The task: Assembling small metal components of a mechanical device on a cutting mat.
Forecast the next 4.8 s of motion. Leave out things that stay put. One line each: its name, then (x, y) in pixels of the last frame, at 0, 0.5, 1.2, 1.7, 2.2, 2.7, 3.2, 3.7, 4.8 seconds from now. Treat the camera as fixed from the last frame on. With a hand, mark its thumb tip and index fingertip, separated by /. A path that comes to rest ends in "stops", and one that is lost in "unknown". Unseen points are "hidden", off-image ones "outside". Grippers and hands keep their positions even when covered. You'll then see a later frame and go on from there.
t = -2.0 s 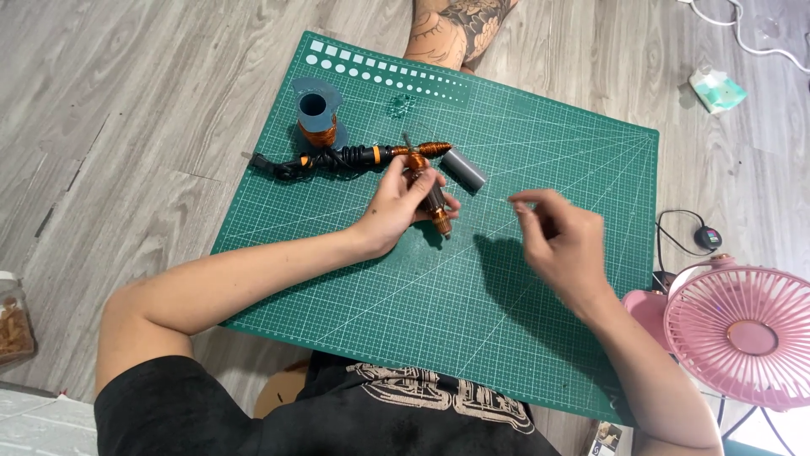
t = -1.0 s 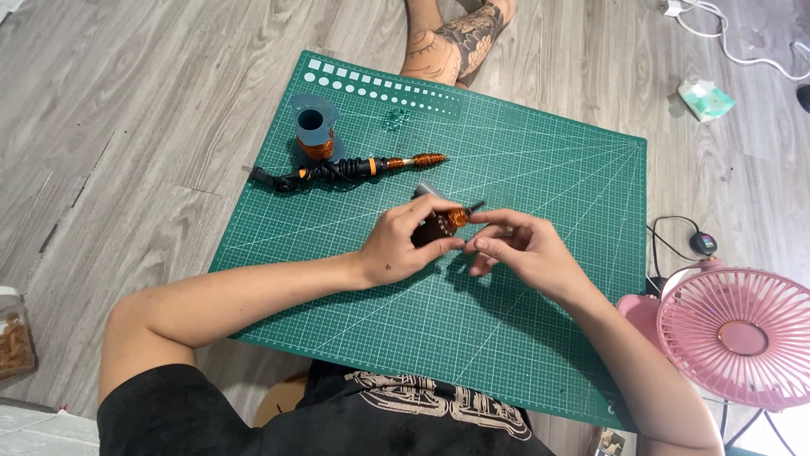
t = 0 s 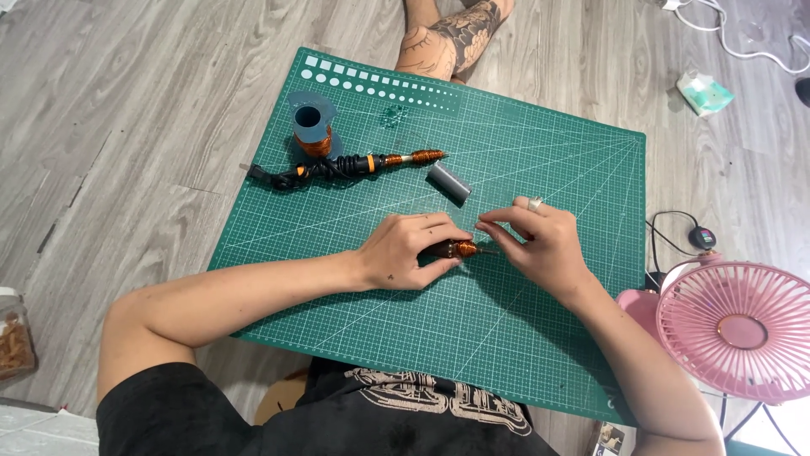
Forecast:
copper-wound motor armature: (442, 250) (438, 229) (445, 244) (437, 223) (442, 244) (439, 232) (443, 244) (439, 230) (434, 243)
left hand: (458, 259)/(467, 239) (455, 239)/(468, 214) (458, 251)/(469, 231) (454, 234)/(463, 208) (455, 251)/(469, 226) (453, 238)/(466, 215) (457, 250)/(474, 227) (454, 234)/(466, 212) (461, 247)/(455, 233)
right hand: (485, 220)/(485, 222) (475, 237)/(476, 237) (481, 227)/(482, 228) (476, 236)/(473, 234) (478, 224)/(478, 222) (475, 236)/(470, 235) (476, 234)/(476, 232) (473, 239)/(467, 239) (487, 255)/(476, 246)

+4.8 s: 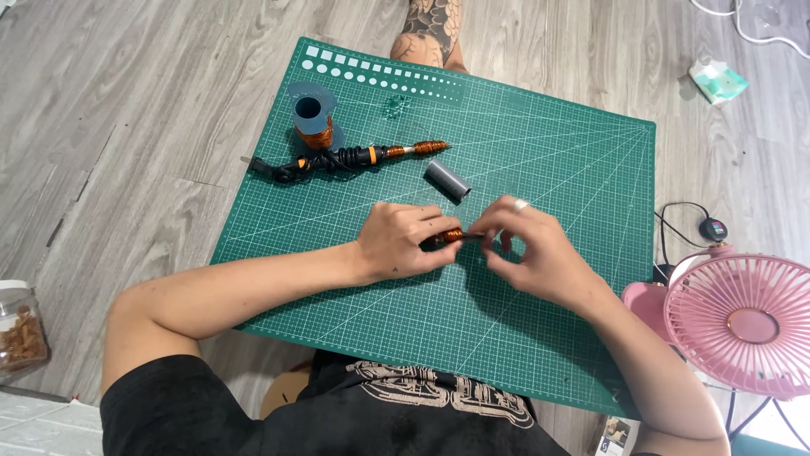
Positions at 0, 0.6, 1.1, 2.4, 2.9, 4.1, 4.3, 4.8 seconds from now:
copper-wound motor armature: (434, 238) (434, 249) (433, 249) (434, 223) (433, 227) (443, 268) (447, 277) (447, 279)
left hand: (462, 241)/(455, 228) (460, 255)/(457, 239) (457, 259)/(460, 234) (463, 239)/(466, 203) (450, 232)/(466, 212) (464, 303)/(465, 306) (462, 321)/(461, 321) (460, 325)/(457, 326)
right hand: (488, 250)/(476, 241) (480, 245)/(473, 248) (468, 241)/(469, 232) (467, 233)/(463, 223) (462, 238)/(462, 226) (454, 261)/(463, 258) (455, 254)/(465, 247) (465, 241)/(474, 239)

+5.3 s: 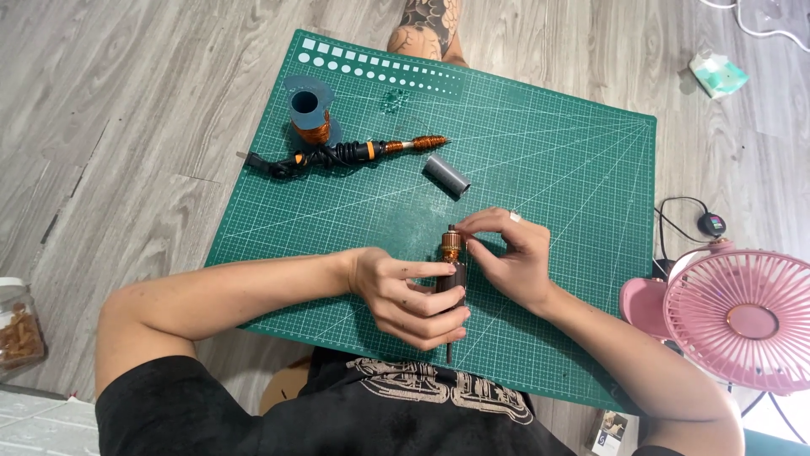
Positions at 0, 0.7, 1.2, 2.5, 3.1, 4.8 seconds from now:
copper-wound motor armature: (451, 280) (454, 276) (452, 236) (442, 198) (456, 237) (448, 235)
left hand: (460, 322)/(464, 326) (459, 326)/(462, 326) (457, 258)/(439, 245) (447, 210)/(410, 179) (455, 257)/(429, 244) (446, 236)/(428, 200)
right hand: (459, 234)/(461, 232) (464, 226)/(463, 224) (472, 223)/(472, 221) (487, 222)/(488, 219) (485, 224)/(492, 218) unknown

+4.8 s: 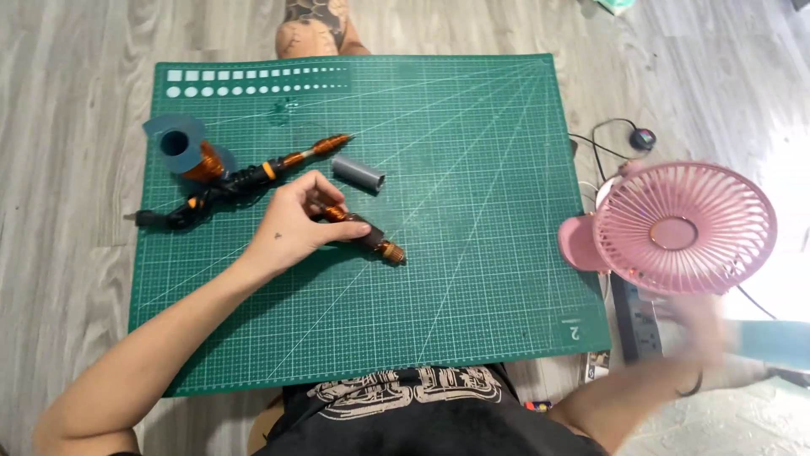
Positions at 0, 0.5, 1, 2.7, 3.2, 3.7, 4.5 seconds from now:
copper-wound motor armature: (364, 234) (354, 234) (349, 238) (353, 229) (350, 237) (325, 227) (325, 227)
black smartphone: hidden hidden hidden hidden (695, 342) (373, 207) (372, 214)
left hand: (365, 235)/(338, 205) (350, 243)/(339, 214) (353, 248)/(342, 220) (359, 222)/(351, 210) (360, 221)/(359, 211) (390, 309)/(381, 209) (392, 308)/(390, 209)

